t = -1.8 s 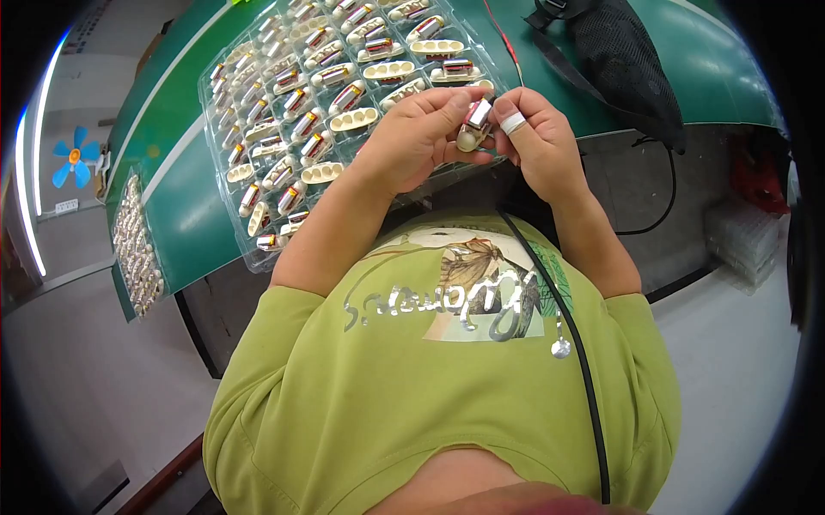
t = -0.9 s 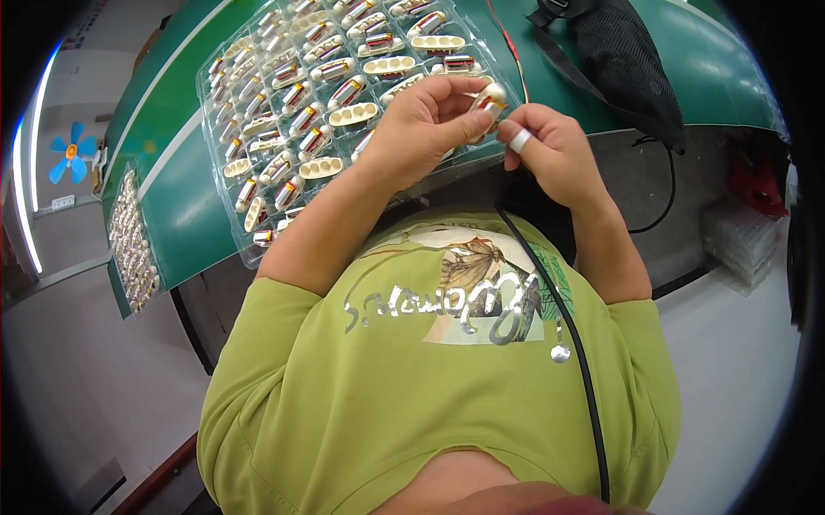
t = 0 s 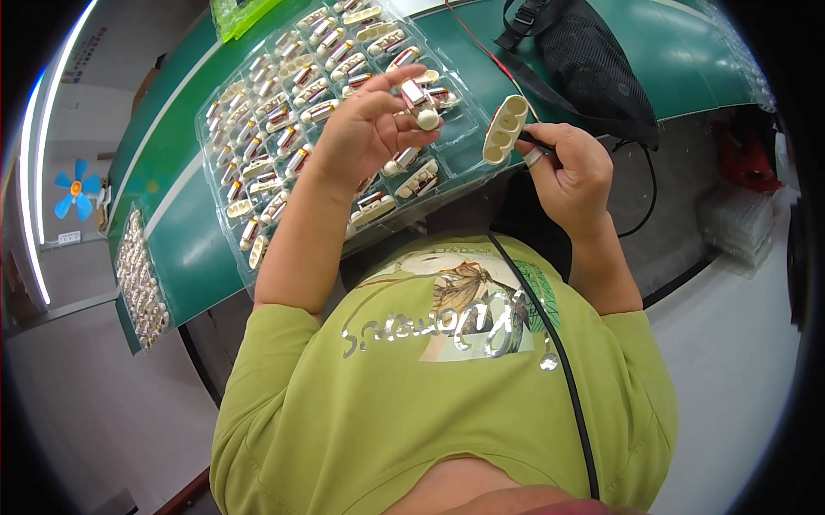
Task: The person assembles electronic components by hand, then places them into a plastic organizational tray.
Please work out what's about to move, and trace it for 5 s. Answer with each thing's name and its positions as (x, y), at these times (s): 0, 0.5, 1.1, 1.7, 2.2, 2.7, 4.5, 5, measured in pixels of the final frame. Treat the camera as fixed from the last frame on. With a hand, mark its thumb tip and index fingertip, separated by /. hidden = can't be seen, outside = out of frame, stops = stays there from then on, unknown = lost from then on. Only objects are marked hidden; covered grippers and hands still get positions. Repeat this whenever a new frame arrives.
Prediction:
red and black test cable: (503, 67) (504, 74) (505, 71) (505, 72) (505, 71) (486, 82) stops
cream oval battery module: (505, 130) (466, 156) (463, 141) hidden hidden (460, 157) stops
cream oval battery module: (419, 103) (442, 160) (435, 141) (453, 158) hidden hidden hidden hidden
left hand: (399, 104)/(423, 74) (479, 181)/(486, 131) (456, 164)/(454, 138) (437, 83)/(487, 114) (488, 118)/(499, 124) (87, 255)/(72, 90) unknown
right hand: (526, 145)/(531, 135) (482, 159)/(485, 174) (519, 145)/(521, 168) (475, 167)/(474, 180) (469, 175)/(471, 176) (694, 400)/(774, 215) unknown

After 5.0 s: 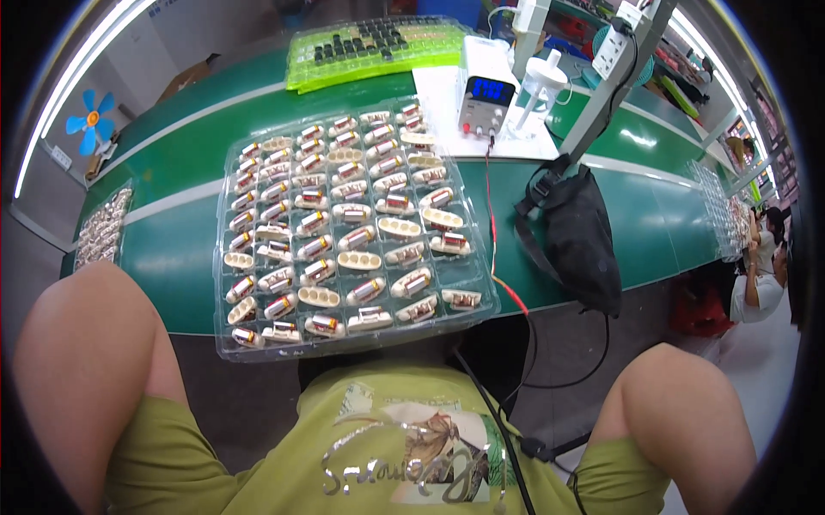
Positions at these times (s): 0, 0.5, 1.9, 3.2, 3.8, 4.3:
cream oval battery module: hidden (701, 347) (474, 309) (456, 326) (451, 250) (463, 272)

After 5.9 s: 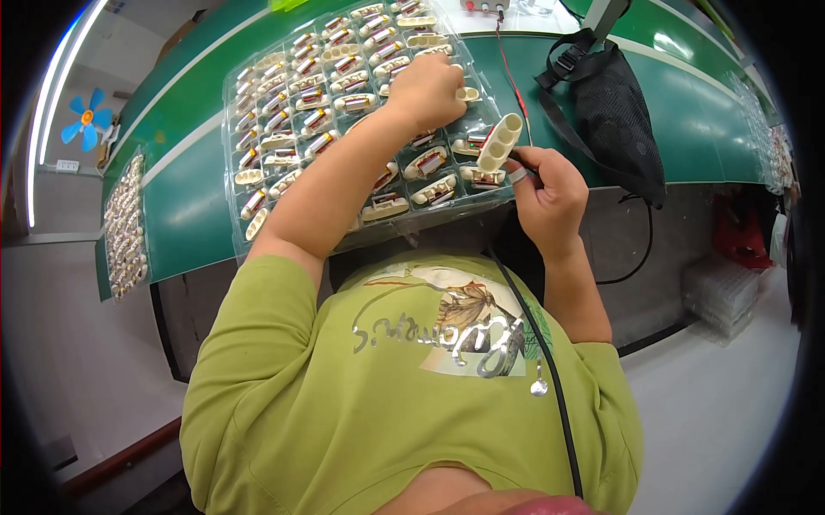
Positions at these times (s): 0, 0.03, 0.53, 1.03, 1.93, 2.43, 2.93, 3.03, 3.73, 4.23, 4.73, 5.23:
cream oval battery module: (499, 143) (498, 144) (494, 139) (479, 160) (469, 121) stops
cream oval battery module: (465, 94) (463, 93) (428, 128) (460, 154) (466, 144) (470, 138) (491, 131) (495, 130) (498, 141) (480, 153) (460, 91) (457, 94)
cream oval battery module: (446, 75) (446, 75) (446, 75) (446, 75) (446, 75) (446, 75) (446, 75) (446, 79) (446, 103) (465, 149) (472, 142) (479, 134)
left hand: (458, 94)/(455, 83) (458, 94)/(455, 83) (424, 103)/(454, 99) (479, 169)/(492, 144) (482, 90)/(476, 95) (478, 82)/(500, 121) (514, 100)/(503, 127) (485, 75)/(472, 82) (445, 91)/(452, 77) (484, 170)/(499, 144) (453, 97)/(458, 79) (485, 76)/(513, 113)
right hand: (514, 161)/(521, 154) (515, 163)/(521, 155) (508, 156)/(507, 169) (496, 169)/(496, 179) (517, 146)/(512, 165) (480, 154)/(472, 162) (487, 162)/(483, 167) (500, 158)/(502, 159) (513, 153)/(509, 168) (493, 156)/(496, 170) (513, 146)/(513, 168) (492, 144)/(494, 157)

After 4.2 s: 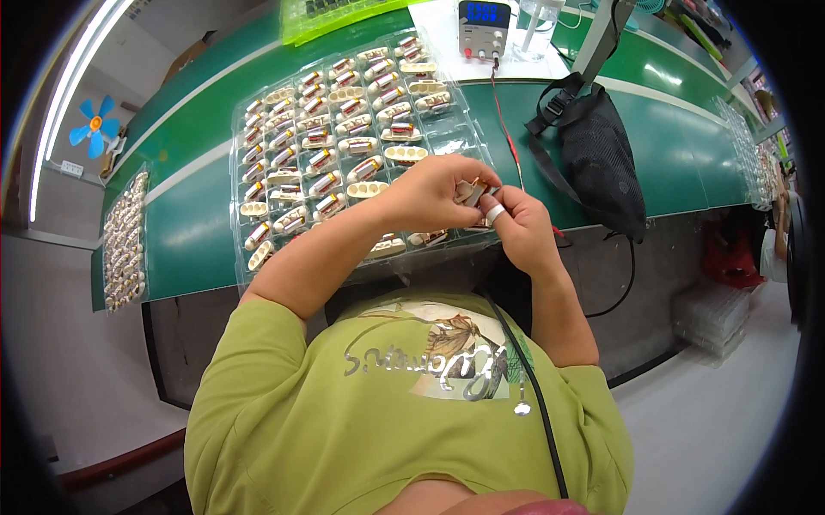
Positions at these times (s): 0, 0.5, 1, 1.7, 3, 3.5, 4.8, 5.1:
cream oval battery module: (474, 196) (457, 134) (454, 141) stops
cream oval battery module: (460, 192) (467, 185) (474, 178) (480, 179) (499, 186) (493, 177) hidden (444, 118)
cream oval battery module: (433, 102) (433, 102) (433, 102) (433, 102) (436, 79) (446, 154) (440, 142) (472, 178)
left hand: (477, 211)/(492, 187) (450, 140)/(456, 122) (481, 123)/(505, 157) (490, 133)/(508, 161) (438, 93)/(428, 88) (427, 137)/(465, 128) (462, 100)/(469, 115) (481, 119)/(502, 154)
right hand: (486, 198)/(489, 212) (505, 189)/(505, 209) (485, 187)/(487, 200) (485, 191)/(486, 202) (518, 199)/(525, 190) (507, 185)/(506, 200) (504, 185)/(503, 195) (483, 188)/(486, 197)

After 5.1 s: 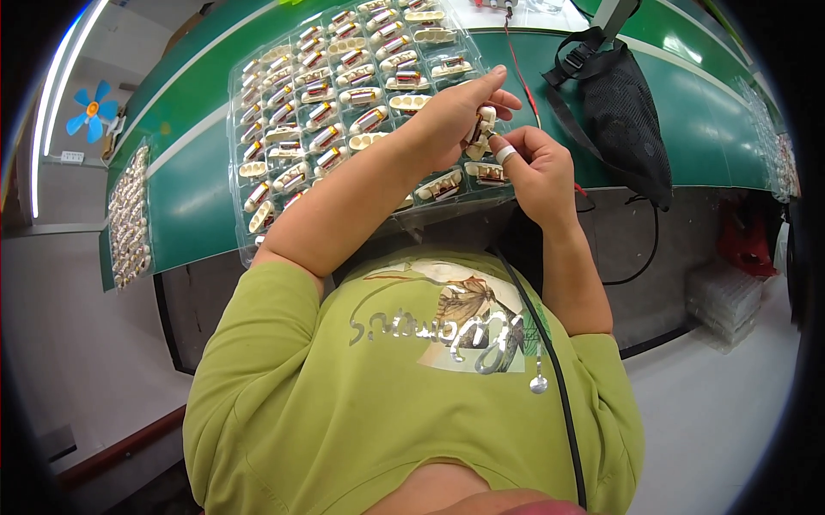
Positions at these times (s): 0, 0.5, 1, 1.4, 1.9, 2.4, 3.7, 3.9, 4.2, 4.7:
red and black test cable: (531, 100) (530, 103) (532, 103) (526, 96) (530, 82) (522, 60) (523, 65) (522, 63) (522, 62) (517, 55)
cream oval battery module: (482, 131) (489, 137) (491, 138) (509, 127) (536, 111) (486, 81) (454, 48) (444, 50) stops
cream oval battery module: (434, 35) (434, 35) (434, 35) (434, 35) (434, 35) (434, 35) (434, 35) (434, 35) (443, 26) (478, 63)
left hand: (491, 70)/(516, 107) (510, 85)/(520, 118) (511, 84)/(521, 117) (524, 121)/(508, 129) (386, 223)/(392, 213) (464, 131)/(465, 93) (450, 51)/(448, 44) (439, 43)/(441, 35) (438, 44)/(430, 32) (487, 100)/(488, 77)
right hand: (495, 143)/(498, 153) (496, 152)/(502, 161) (497, 150)/(503, 160) (506, 148)/(508, 156) (555, 133)/(562, 127) (515, 102)/(514, 103) (514, 102)/(511, 121) (510, 99)/(506, 119) (512, 101)/(507, 119) (519, 78)/(505, 90)

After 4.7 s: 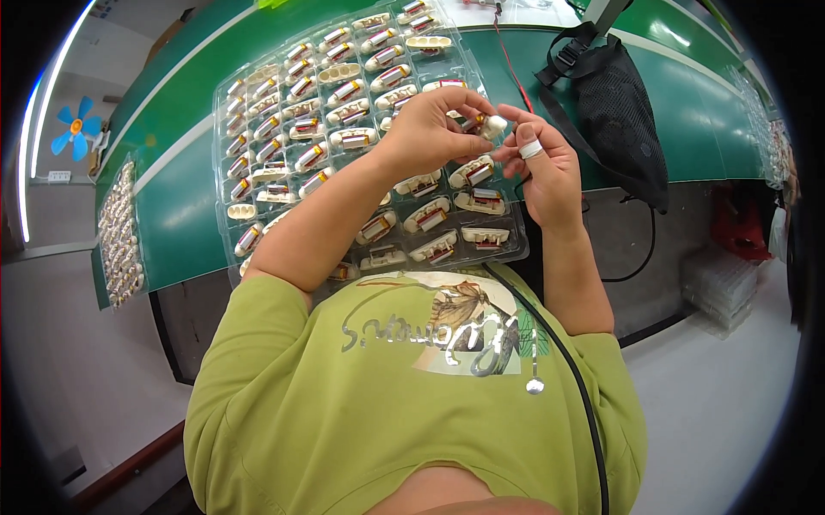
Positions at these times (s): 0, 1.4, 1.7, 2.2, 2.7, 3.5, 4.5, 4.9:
cream oval battery module: (485, 125) (485, 133) (488, 138) (504, 131) (503, 134) (495, 130) (447, 57) (440, 63)
cream oval battery module: (428, 42) (428, 42) (428, 42) (433, 34) (435, 40) (470, 127) (459, 123) (455, 122)
left hand: (488, 145)/(490, 117) (483, 119)/(493, 116) (495, 131)/(496, 124) (431, 35)/(423, 28) (435, 57)/(430, 36) (488, 152)/(503, 116) (441, 67)/(435, 53) (462, 56)/(488, 90)
right hand: (525, 126)/(508, 137) (501, 142)/(501, 159) (497, 151)/(500, 166) (512, 152)/(517, 147) (514, 153)/(521, 146) (512, 142)/(505, 156) (517, 146)/(515, 162) (498, 143)/(499, 153)

